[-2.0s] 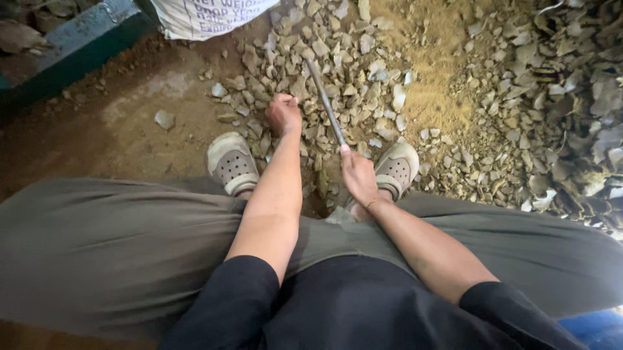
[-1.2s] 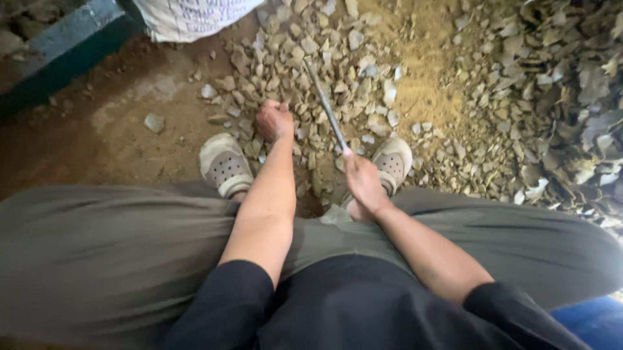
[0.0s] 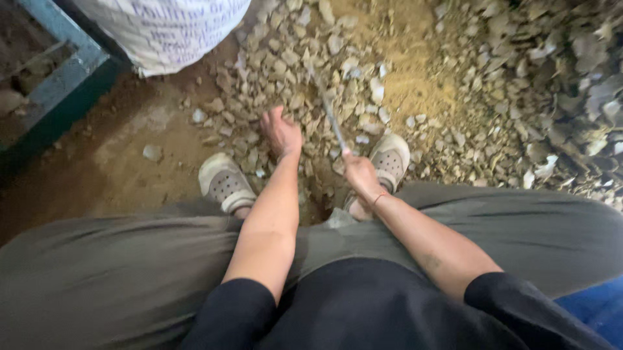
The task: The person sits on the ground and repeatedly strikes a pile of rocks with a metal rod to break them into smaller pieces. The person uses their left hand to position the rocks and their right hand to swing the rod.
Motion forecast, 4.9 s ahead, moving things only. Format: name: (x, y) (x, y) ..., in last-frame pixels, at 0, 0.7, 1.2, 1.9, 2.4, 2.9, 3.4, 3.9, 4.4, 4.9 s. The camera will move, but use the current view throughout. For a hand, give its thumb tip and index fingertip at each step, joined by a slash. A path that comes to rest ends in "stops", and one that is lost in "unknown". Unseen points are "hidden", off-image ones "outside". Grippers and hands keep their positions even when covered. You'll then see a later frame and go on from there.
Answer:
metal rod: (329, 111) (319, 137) (321, 117) (349, 105) (355, 95) (377, 108) (338, 130) (354, 114) (336, 127) (343, 143)
left hand: (285, 124)/(279, 112) (286, 123)/(286, 114) (288, 123)/(288, 113) (318, 143)/(320, 141) (335, 162)/(338, 154) (304, 113)/(305, 108) (277, 107)/(270, 96) (308, 121)/(316, 111) (314, 135)/(326, 117) (292, 109)/(294, 108)
right hand: (345, 156)/(346, 177) (336, 162)/(338, 182) (337, 158)/(337, 177) (358, 133)/(355, 153) (364, 123)/(357, 141) (372, 144)/(360, 158) (355, 156)/(355, 173) (361, 145)/(361, 161) (345, 148)/(345, 162) (353, 151)/(348, 170)

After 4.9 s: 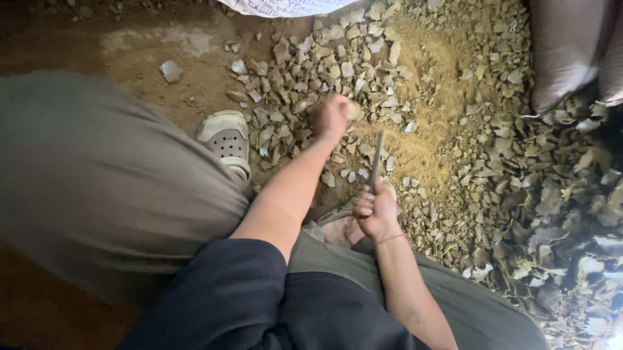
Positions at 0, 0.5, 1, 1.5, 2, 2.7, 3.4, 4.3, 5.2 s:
metal rod: (376, 163) (337, 140) (351, 140) (354, 126) (358, 131) (357, 129) (379, 132) (403, 44) (389, 31)
left hand: (342, 110)/(344, 110) (314, 99)/(309, 96) (313, 101)/(313, 103) (316, 100)/(314, 99) (316, 96)/(314, 94) (324, 112)/(326, 105) (318, 107)/(321, 99) (317, 176)/(361, 134) (315, 196)/(334, 164)
right hand: (379, 175)/(368, 188) (346, 175)/(341, 193) (351, 174)/(343, 193) (358, 178)/(353, 195) (361, 176)/(353, 193) (361, 172)/(353, 191) (376, 160)/(363, 175) (398, 70)/(386, 87) (378, 78)/(364, 99)

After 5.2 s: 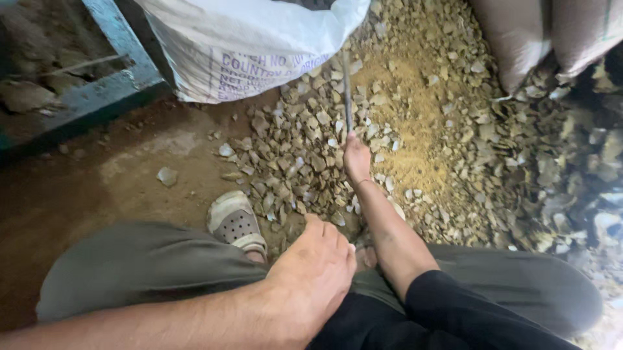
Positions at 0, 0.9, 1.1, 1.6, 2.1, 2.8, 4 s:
metal rod: (348, 95) (325, 99) (330, 95) (340, 115) (346, 163) (403, 163) (400, 208)
left hand: (324, 286)/(332, 250) (309, 310)/(326, 265) (306, 309)/(321, 265) (311, 316)/(325, 269) (319, 303)/(337, 262) (291, 280)/(342, 230) (291, 289)/(342, 225)
right hand: (350, 135)/(344, 154) (330, 132)/(329, 156) (337, 125)/(335, 147) (342, 157)/(338, 178) (347, 192)/(340, 209) (386, 194)/(373, 206) (431, 251)/(427, 240)

